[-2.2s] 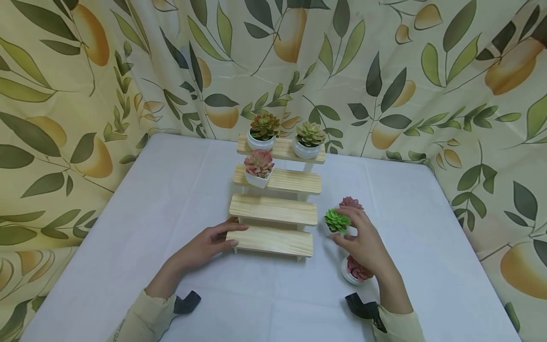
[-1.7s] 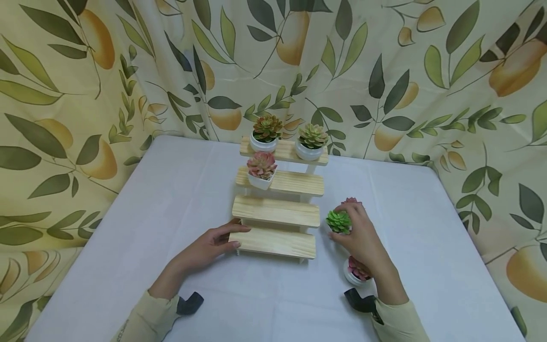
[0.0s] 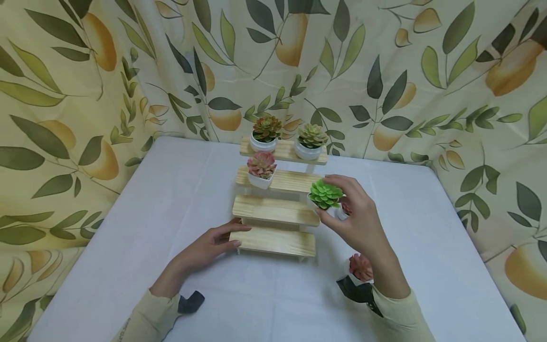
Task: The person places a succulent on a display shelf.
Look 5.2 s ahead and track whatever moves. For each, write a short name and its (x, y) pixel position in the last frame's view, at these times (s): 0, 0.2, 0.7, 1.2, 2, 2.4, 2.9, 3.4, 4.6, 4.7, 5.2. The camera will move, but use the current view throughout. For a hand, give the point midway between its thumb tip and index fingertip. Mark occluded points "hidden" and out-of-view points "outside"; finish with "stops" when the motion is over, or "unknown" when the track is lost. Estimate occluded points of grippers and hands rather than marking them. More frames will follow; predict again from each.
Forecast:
bright green succulent in white pot: (324, 197) (317, 193) (310, 184) (305, 180) stops
right hand: (329, 195) (323, 191) (315, 183) (310, 177) (310, 174) (312, 173) (312, 172) (316, 172) (340, 221) (342, 227) (346, 247)

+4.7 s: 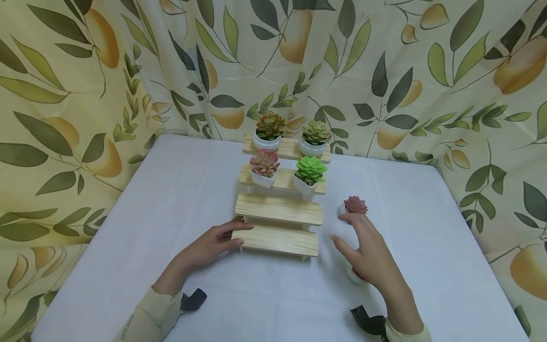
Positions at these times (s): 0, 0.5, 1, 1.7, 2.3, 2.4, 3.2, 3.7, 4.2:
pink succulent in round white pot: (356, 274) (356, 274) (356, 274) (364, 267) (364, 268) (364, 267) (361, 264) (356, 262) (354, 262)
right hand: (345, 226) (349, 247) (350, 255) (360, 256) (364, 262) (365, 263) (365, 262) (361, 261) (359, 260)

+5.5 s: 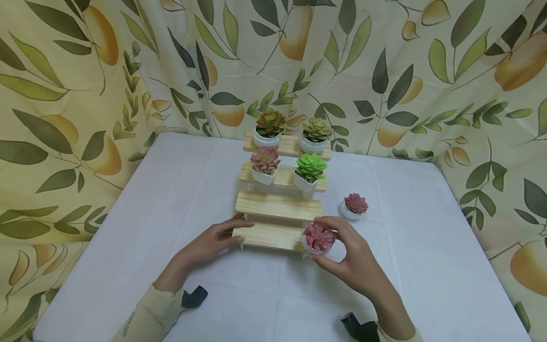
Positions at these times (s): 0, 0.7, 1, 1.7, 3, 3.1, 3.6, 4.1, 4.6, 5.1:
pink succulent in round white pot: (318, 238) (298, 220) (289, 215) (275, 210) (263, 203) stops
right hand: (322, 239) (302, 220) (295, 215) (280, 209) (268, 202) (268, 202) (268, 201) (278, 199) (322, 183) (357, 183)

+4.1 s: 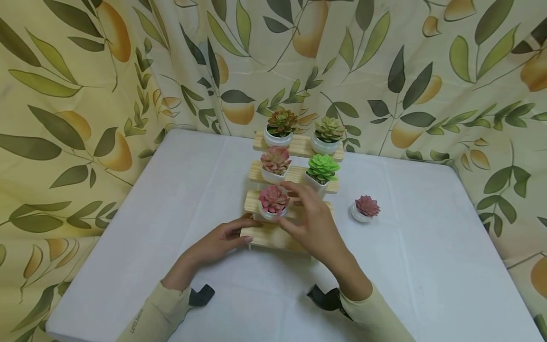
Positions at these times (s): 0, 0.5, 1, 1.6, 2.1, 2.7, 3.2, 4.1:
right hand: (288, 201) (335, 186) (371, 186) (381, 201) (374, 204) (373, 206) (371, 207) (369, 203)

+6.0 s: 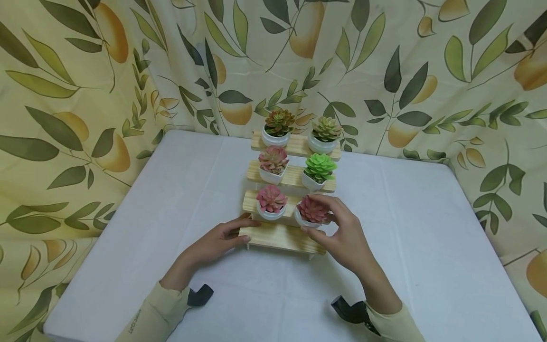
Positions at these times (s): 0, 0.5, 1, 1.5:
right hand: (315, 212) (313, 211) (313, 210) (337, 216)

